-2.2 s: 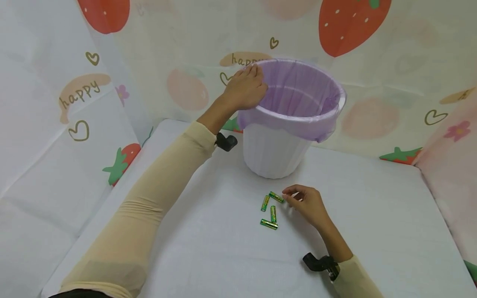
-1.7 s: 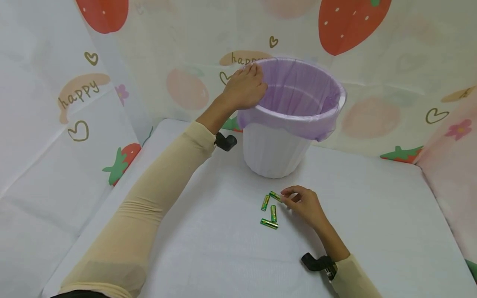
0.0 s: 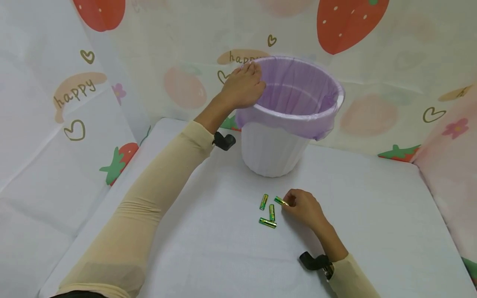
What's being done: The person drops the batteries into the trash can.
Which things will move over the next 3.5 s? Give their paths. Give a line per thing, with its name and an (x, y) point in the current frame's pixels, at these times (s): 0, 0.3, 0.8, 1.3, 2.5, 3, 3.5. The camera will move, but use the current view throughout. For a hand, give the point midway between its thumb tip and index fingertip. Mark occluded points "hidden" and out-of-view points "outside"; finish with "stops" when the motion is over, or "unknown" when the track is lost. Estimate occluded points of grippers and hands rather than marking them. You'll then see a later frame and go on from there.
green and gold battery: (282, 202) (281, 201) (282, 202) (281, 201) (301, 171) (312, 134) (306, 92)
right hand: (278, 200) (276, 200) (277, 201) (276, 200) (293, 173) (302, 138) (297, 99)

